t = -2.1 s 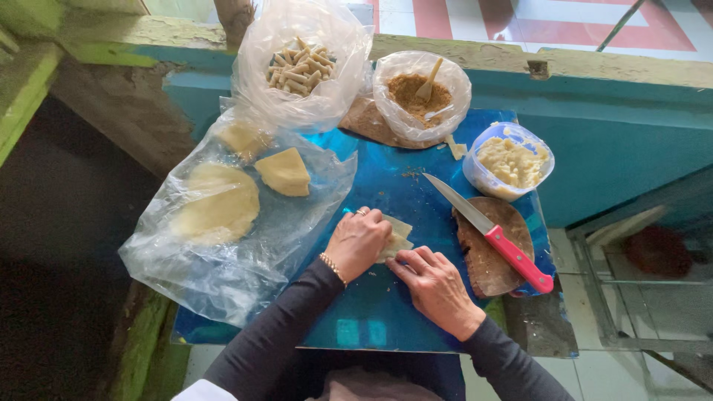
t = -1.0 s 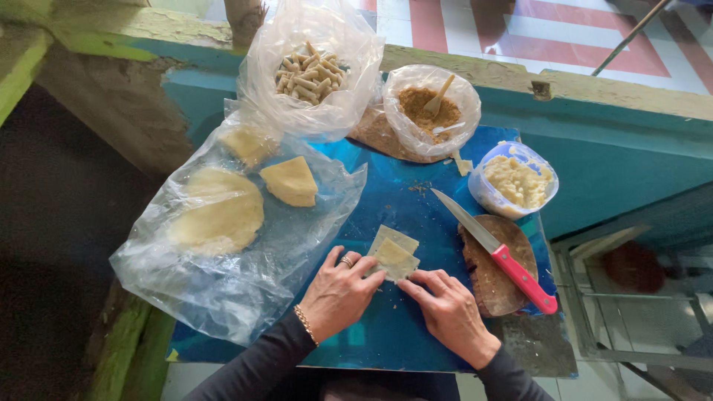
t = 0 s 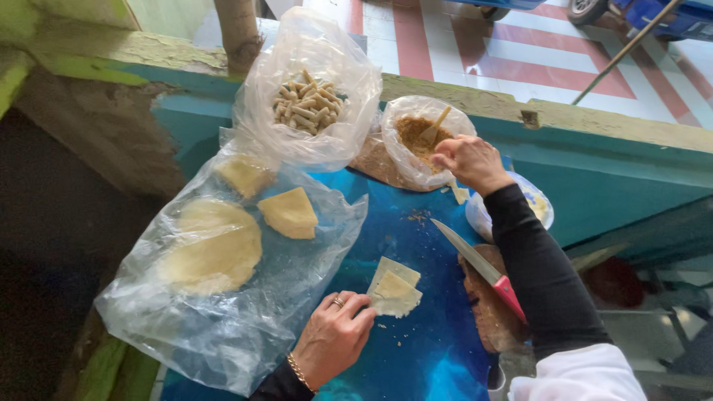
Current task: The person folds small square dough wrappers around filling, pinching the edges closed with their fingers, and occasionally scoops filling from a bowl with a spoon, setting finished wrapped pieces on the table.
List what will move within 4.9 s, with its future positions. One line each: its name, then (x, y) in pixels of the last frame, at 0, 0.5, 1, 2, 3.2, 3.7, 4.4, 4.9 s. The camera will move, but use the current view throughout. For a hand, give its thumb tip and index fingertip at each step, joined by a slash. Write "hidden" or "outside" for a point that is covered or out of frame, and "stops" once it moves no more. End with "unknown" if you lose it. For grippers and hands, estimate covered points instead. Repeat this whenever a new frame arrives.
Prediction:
small white plastic spoon: (441, 150) (427, 132) (423, 142) (465, 170) (425, 307) (455, 190) (444, 171) (444, 171)
thin dough wrapper: (396, 294) (396, 294) (396, 294) (396, 294) (416, 315) (416, 321) (411, 324) (419, 321)
left hand: (371, 324)/(371, 317) (365, 302)/(360, 299) (379, 299)/(374, 300) (403, 324)/(401, 319) (423, 331)/(418, 295) (390, 335)/(384, 332) (392, 334)/(390, 319) (405, 348)/(410, 332)
right hand: (437, 160)/(441, 156) (436, 124)/(435, 126) (441, 130)/(436, 134) (498, 172)/(488, 177) (453, 315)/(449, 308) (491, 200)/(481, 202) (409, 303)/(403, 298) (436, 328)/(442, 320)

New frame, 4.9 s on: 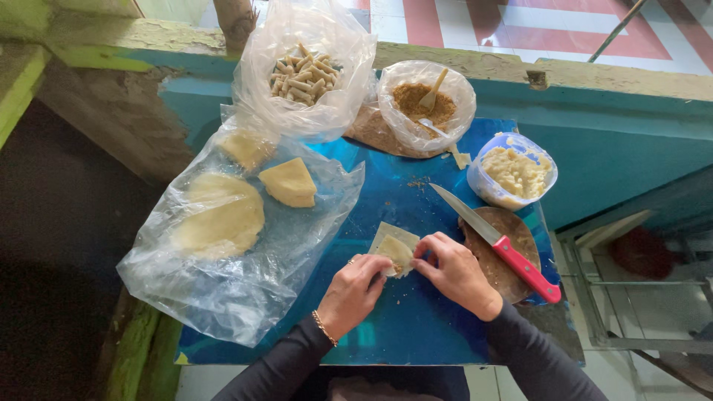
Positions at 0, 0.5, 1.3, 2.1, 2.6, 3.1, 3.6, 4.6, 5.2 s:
left hand: (383, 278)/(387, 263) (378, 274)/(380, 270) (385, 262)/(382, 261) (385, 256)/(384, 256) (373, 258)/(373, 257) (382, 255)/(385, 253) (391, 266)/(392, 259) (386, 250)/(383, 252) (390, 253)/(384, 249)
right hand: (414, 263)/(421, 256) (400, 279)/(396, 263) (393, 261)/(396, 253) (393, 268)/(394, 258) (399, 265)/(397, 259) (403, 264)/(403, 259) (402, 263)/(404, 256) (397, 257)/(404, 250) (414, 281)/(396, 265)

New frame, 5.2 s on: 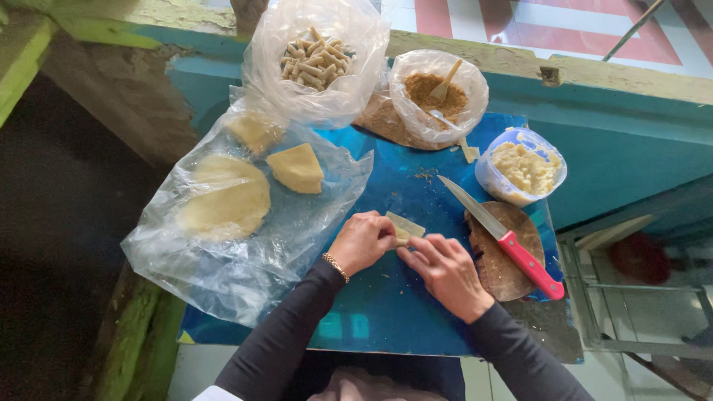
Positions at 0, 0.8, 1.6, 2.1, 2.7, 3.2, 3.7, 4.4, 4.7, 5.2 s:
thin dough wrapper: (401, 237) (397, 241) (398, 244) (412, 246) (419, 247) (418, 229) (416, 210) hidden hidden hidden
left hand: (395, 238)/(389, 235) (388, 238)/(384, 238) (391, 234)/(386, 231) (408, 244)/(401, 242) (417, 244)/(414, 242) (415, 249)/(414, 245) (417, 208)/(408, 207) (390, 245)/(389, 228) (391, 269)/(391, 237) (375, 257)/(373, 232)
right hand: (418, 266)/(401, 249) (411, 253)/(409, 242) (422, 275)/(401, 255) (432, 282)/(412, 259) (441, 284)/(424, 259) (440, 280)/(426, 256) (445, 281)/(431, 256) (457, 254)/(440, 235) (532, 200)/(540, 188) (523, 166)/(523, 153)

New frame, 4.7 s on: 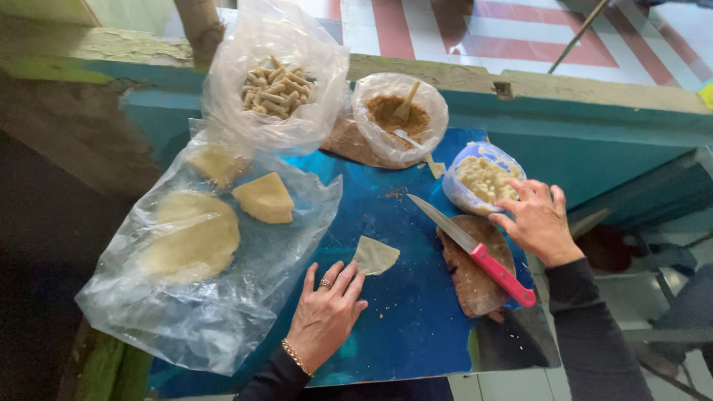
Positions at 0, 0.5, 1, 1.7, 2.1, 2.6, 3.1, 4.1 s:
small white plastic spoon: (407, 138) (407, 138) (407, 138) (407, 138) (407, 138) (403, 127) (413, 119) (385, 253)
left hand: (364, 302)/(361, 271) (348, 292)/(344, 267) (333, 285)/(332, 262) (330, 283)/(328, 268) (330, 266)/(326, 261) (329, 272)/(326, 265) (330, 270)/(327, 254) (353, 272)/(345, 271)
right hand: (492, 221)/(498, 209) (478, 193)/(477, 182) (384, 239)/(348, 228) (404, 97)/(404, 96) (391, 103)/(402, 101) (401, 128)/(402, 122) (416, 108)/(412, 108) (408, 258)/(397, 251)

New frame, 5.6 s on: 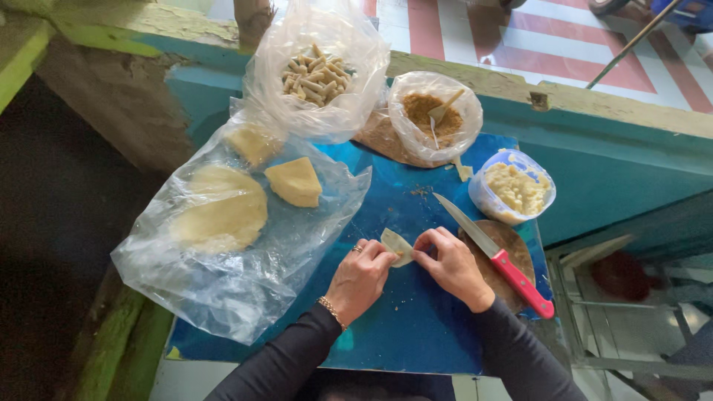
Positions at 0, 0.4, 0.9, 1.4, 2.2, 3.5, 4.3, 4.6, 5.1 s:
thin dough wrapper: (398, 248) (396, 246) (392, 244) (392, 239) (393, 238) (387, 215) (343, 48) hidden hidden
wedge-shaped stack of dough wrappers: (294, 180) (294, 180) (294, 180) (294, 180) (294, 180) (294, 180) (294, 180) (292, 175) (300, 164)
left hand: (386, 267)/(394, 258) (385, 268)/(387, 263) (388, 254)/(387, 254) (383, 247)/(379, 244) (390, 250)/(387, 247) (347, 229)/(356, 219) (248, 268)/(258, 253) (257, 265)/(265, 255) (254, 192)/(264, 166)
right hand: (415, 253)/(420, 248) (405, 260)/(406, 246) (399, 258)/(400, 252) (394, 263)/(396, 256) (399, 252)/(398, 248) (373, 235)/(382, 202) (326, 57)/(318, 23) (262, 185)/(265, 164) (291, 163)/(295, 160)

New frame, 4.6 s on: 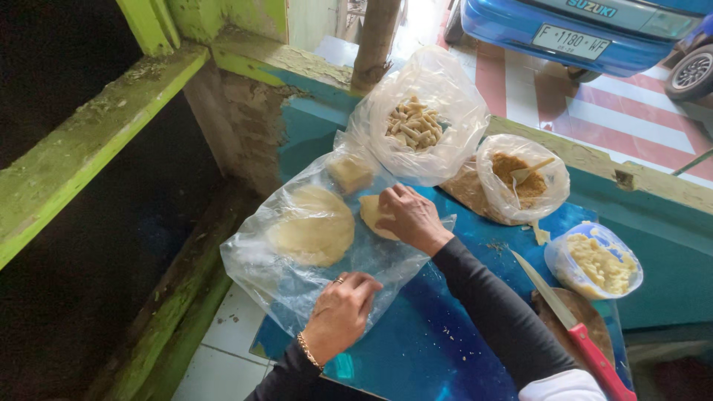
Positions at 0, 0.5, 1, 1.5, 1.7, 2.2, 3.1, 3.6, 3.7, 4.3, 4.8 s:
wedge-shaped stack of dough wrappers: (377, 213) (386, 204) (410, 190) (434, 247) (447, 254) (438, 260) (436, 266) (438, 265) (438, 267) (440, 269) (449, 279)
blue plastic tub of pale paste: (594, 262) (594, 262) (594, 262) (594, 262) (594, 262) (594, 262) (594, 262) (595, 226) (606, 222) stops
knife with pink handle: (576, 330) (576, 330) (576, 330) (576, 330) (576, 330) (576, 330) (576, 330) (576, 330) (576, 330) (602, 295) (637, 296)
round wooden cutting board: (576, 334) (576, 334) (576, 334) (576, 334) (576, 334) (576, 334) (576, 334) (576, 334) (576, 334) (604, 306) (634, 304)
left hand: (370, 296)/(378, 289) (375, 230)/(389, 209) (391, 222)/(392, 217) (447, 268)/(460, 256) (462, 277)/(475, 257) (455, 259)/(463, 246) (452, 265)/(464, 249) (454, 266)/(465, 249) (454, 267)/(466, 250) (455, 271)/(468, 255) (463, 279)/(473, 269)
right hand: (376, 223)/(384, 206) (399, 208)/(400, 204) (423, 191)/(423, 188) (467, 276)/(468, 265) (482, 281)/(488, 270) (471, 253)/(471, 245) (614, 298)/(680, 270) (616, 259)/(643, 216) (641, 252)/(690, 216) (580, 305)/(603, 269) (509, 294)/(513, 280)

